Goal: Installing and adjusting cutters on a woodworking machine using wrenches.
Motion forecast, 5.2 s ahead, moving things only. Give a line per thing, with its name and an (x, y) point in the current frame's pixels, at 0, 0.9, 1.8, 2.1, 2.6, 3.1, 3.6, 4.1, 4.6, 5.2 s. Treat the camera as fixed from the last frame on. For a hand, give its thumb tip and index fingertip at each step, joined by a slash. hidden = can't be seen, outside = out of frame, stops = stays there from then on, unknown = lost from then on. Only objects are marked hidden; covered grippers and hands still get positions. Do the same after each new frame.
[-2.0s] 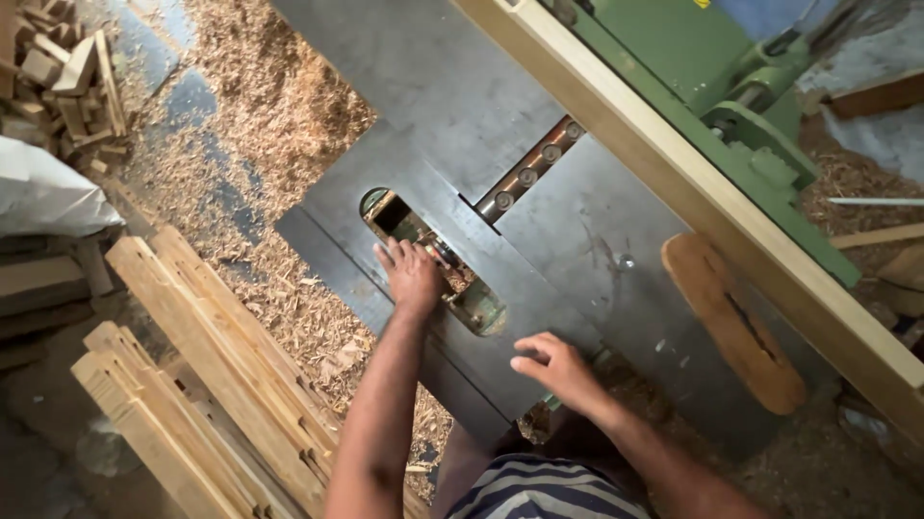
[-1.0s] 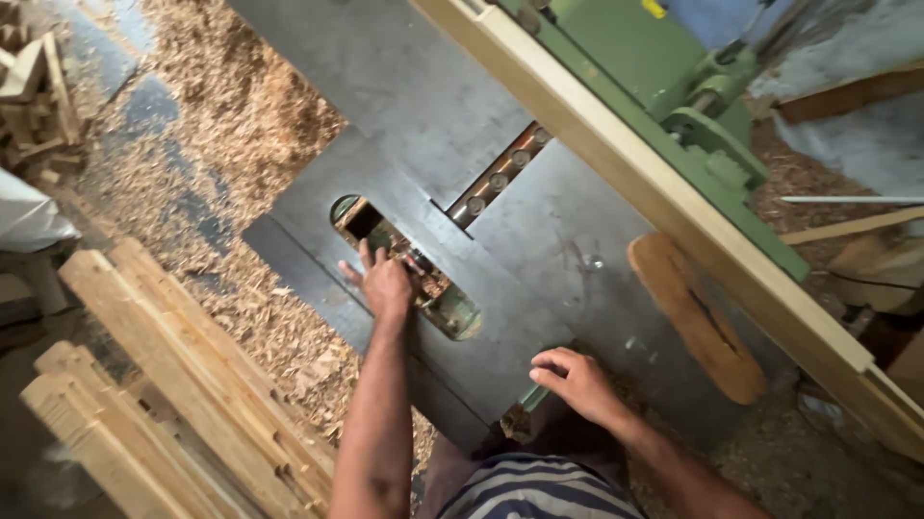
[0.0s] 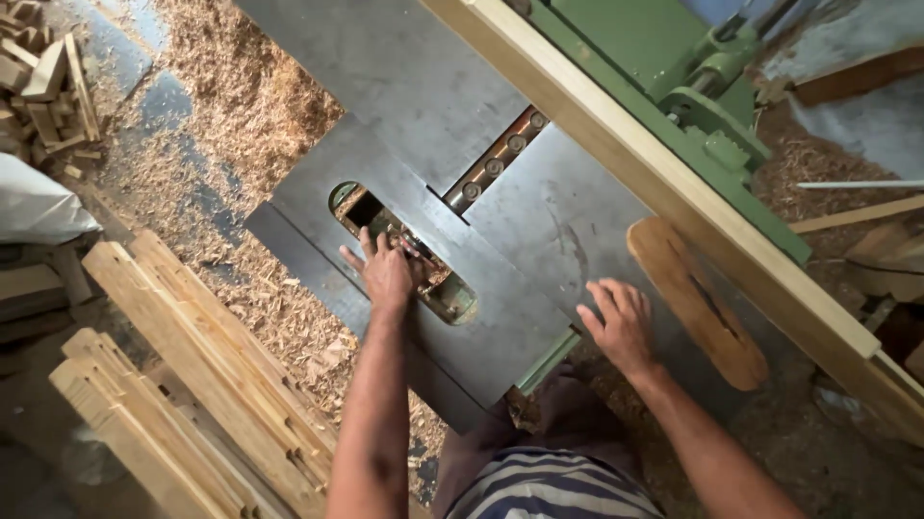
small steel nut: hidden hidden (544, 330) (487, 352) (432, 290) (437, 274) (436, 275) (436, 273) (433, 274) hidden
left hand: (411, 267)/(401, 252) (384, 275)/(397, 253) (534, 365)/(512, 328) (501, 363)/(483, 335) (419, 288)/(410, 275) (415, 251)/(412, 242) (417, 251)/(412, 251) (416, 250)/(411, 249) (406, 253)/(408, 243) (397, 242)/(397, 238)
right hand: (583, 311)/(588, 287) (572, 279)/(581, 250) (559, 324)/(548, 313) (509, 333)/(490, 335) (438, 296)/(441, 283) (427, 290)/(438, 271) (411, 290)/(426, 259) (414, 287)/(426, 250) (417, 289)/(421, 253) (562, 303)/(547, 282)

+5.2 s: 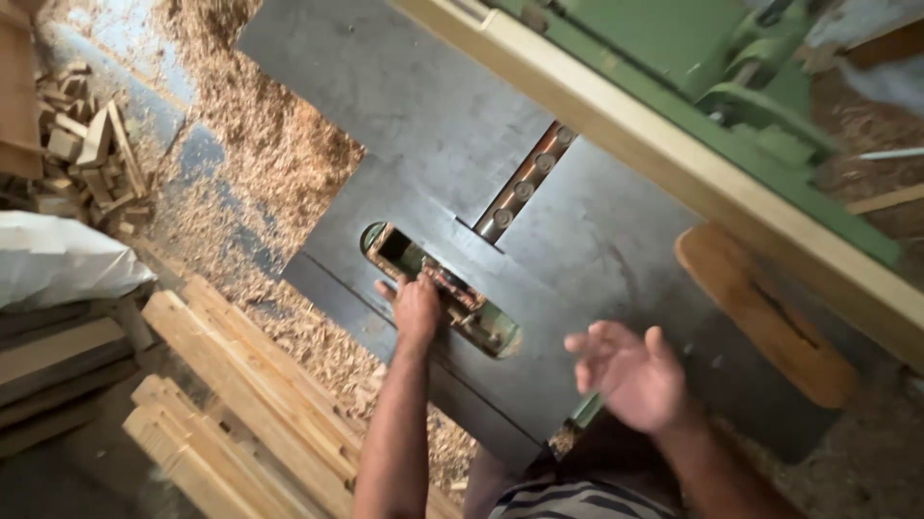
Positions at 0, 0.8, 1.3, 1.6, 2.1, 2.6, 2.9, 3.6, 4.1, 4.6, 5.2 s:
left hand: (426, 291)/(426, 287) (414, 265)/(413, 262) (416, 273)/(410, 269) (409, 269)/(408, 265) (406, 273)/(403, 265) (416, 279)/(412, 274) (409, 282)/(408, 285) (407, 295)/(411, 294) (407, 306)/(411, 305) (420, 315)/(412, 306) (418, 309)/(416, 310)
right hand: (590, 357)/(573, 331) (690, 175)/(736, 105) (691, 176)/(736, 114) (695, 177)/(741, 116) (696, 177)/(742, 117) (700, 180)/(749, 122) (699, 204)/(743, 144) (688, 222)/(734, 169) (683, 228)/(725, 169) stops

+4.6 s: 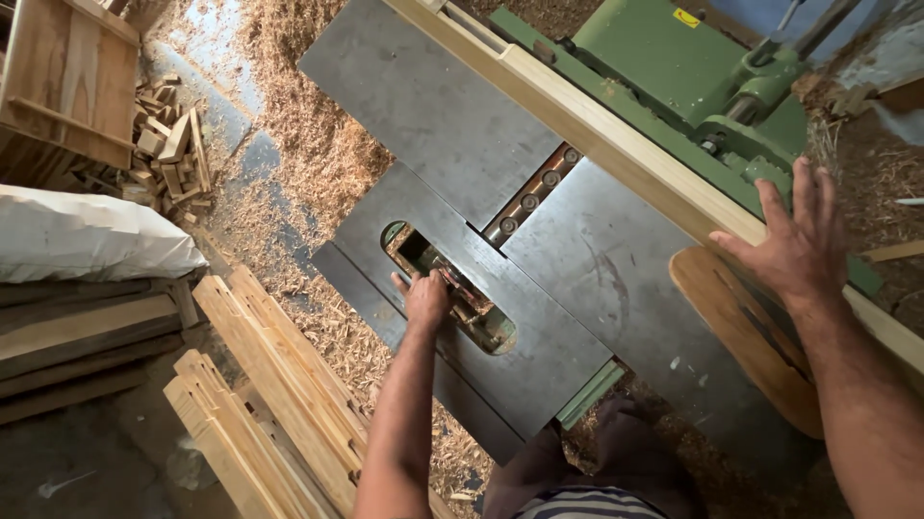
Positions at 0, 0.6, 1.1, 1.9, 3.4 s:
left hand: (444, 292)/(438, 283) (443, 286)/(441, 287) (436, 284)/(434, 286) (423, 252)/(421, 252) (427, 268)/(429, 270)
right hand: (716, 242)/(764, 185) (719, 241)/(769, 182) (719, 242)/(770, 185) (720, 232)/(773, 175) (721, 224)/(777, 157)

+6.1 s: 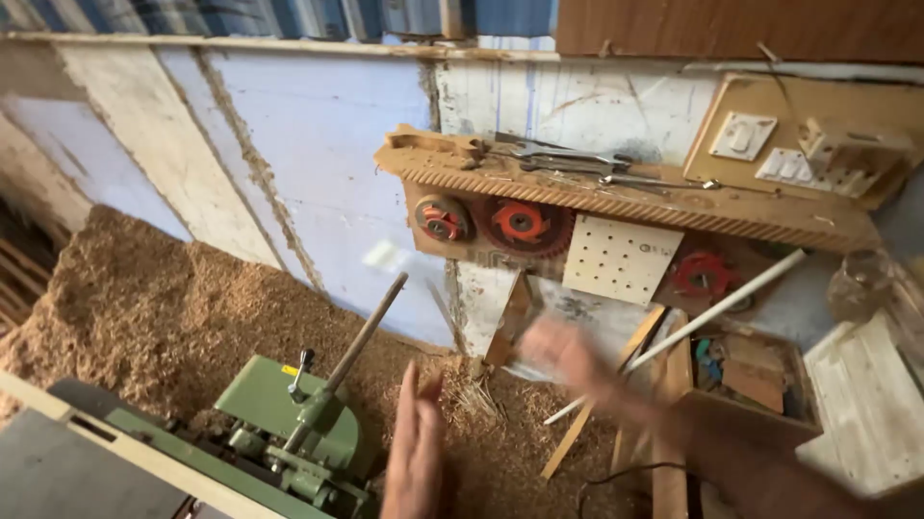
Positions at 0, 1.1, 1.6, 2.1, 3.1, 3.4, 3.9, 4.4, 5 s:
left hand: (415, 407)/(411, 377) outside outside outside outside outside outside outside outside

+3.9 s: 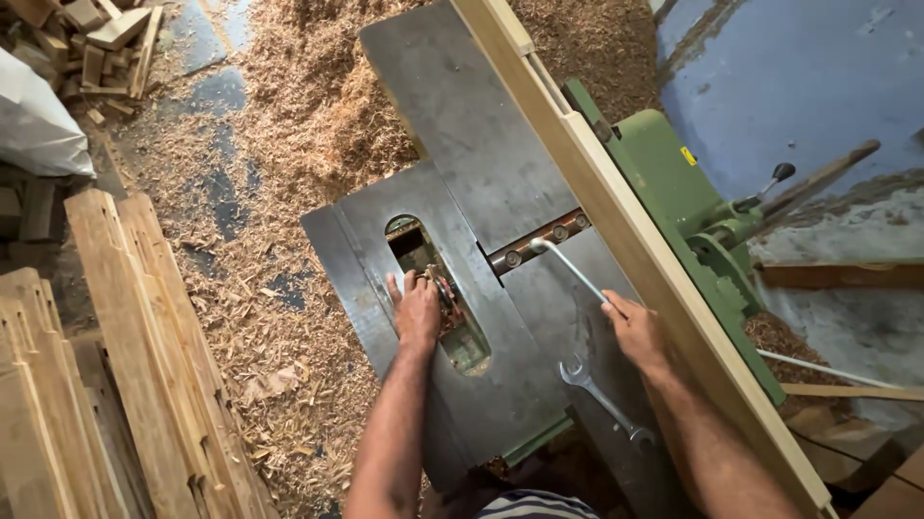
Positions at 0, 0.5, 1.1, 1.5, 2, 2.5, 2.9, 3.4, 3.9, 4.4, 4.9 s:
L-shaped socket wrench: (596, 291) (578, 304) (586, 302) stops
open-ended steel spanner: (606, 404) (606, 404) (594, 404) (564, 407) (458, 302) (446, 291) (429, 261) (409, 261) (494, 370) (610, 379) (631, 367)
left hand: (428, 295)/(430, 282) (426, 295)/(429, 286) (426, 291)/(428, 284) (349, 282)/(323, 292) (351, 272)/(328, 289) (349, 270)/(327, 291) (350, 271)/(326, 290) (346, 277)/(327, 296) (350, 289)/(318, 294) (511, 384)/(492, 345) (456, 329)/(464, 299)
right hand: (605, 304)/(605, 290) (578, 323)/(574, 316) (592, 457)/(611, 418) (590, 437)/(583, 414) (472, 321)/(463, 305) (440, 288)/(438, 281) (418, 252)/(425, 262) (401, 225)/(411, 246) (531, 410)/(514, 396) (657, 441)/(642, 420) (675, 478)/(721, 451)

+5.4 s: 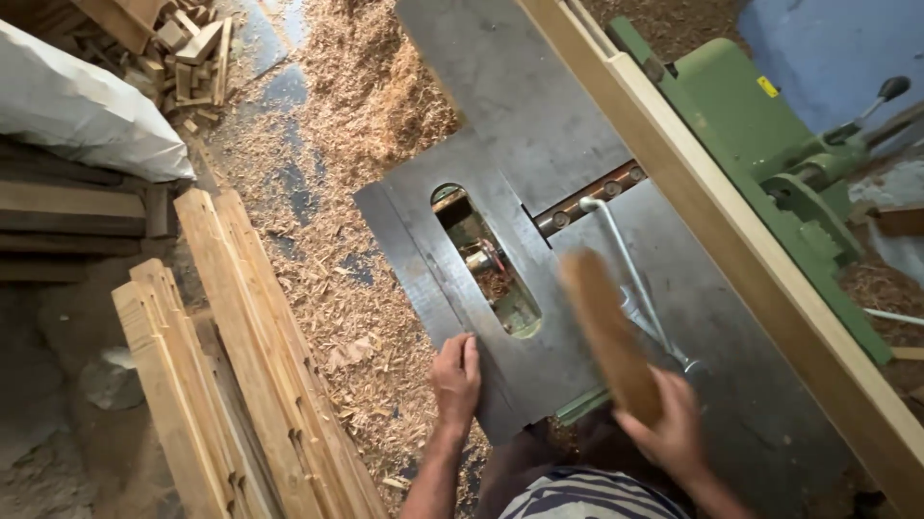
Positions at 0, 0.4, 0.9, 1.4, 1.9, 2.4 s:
oval wooden slotted insert plate: (612, 340) (482, 239) (484, 240) (507, 270) stops
L-shaped socket wrench: (632, 275) (632, 275) (632, 275) (626, 276) (691, 384) (710, 428)
open-ended steel spanner: (657, 334) (657, 334) (657, 334) (657, 334) (676, 362) (698, 415)
left hand: (470, 341)/(470, 341) (463, 360)/(459, 344) (467, 358)/(463, 342) (556, 374)/(558, 351) (610, 355)/(629, 328) (624, 393)/(641, 377)
right hand: (620, 417)/(649, 367) (489, 307)/(524, 268) (484, 305)/(522, 265) (623, 307)/(641, 291) (711, 419)/(717, 415) (738, 462)/(745, 453)

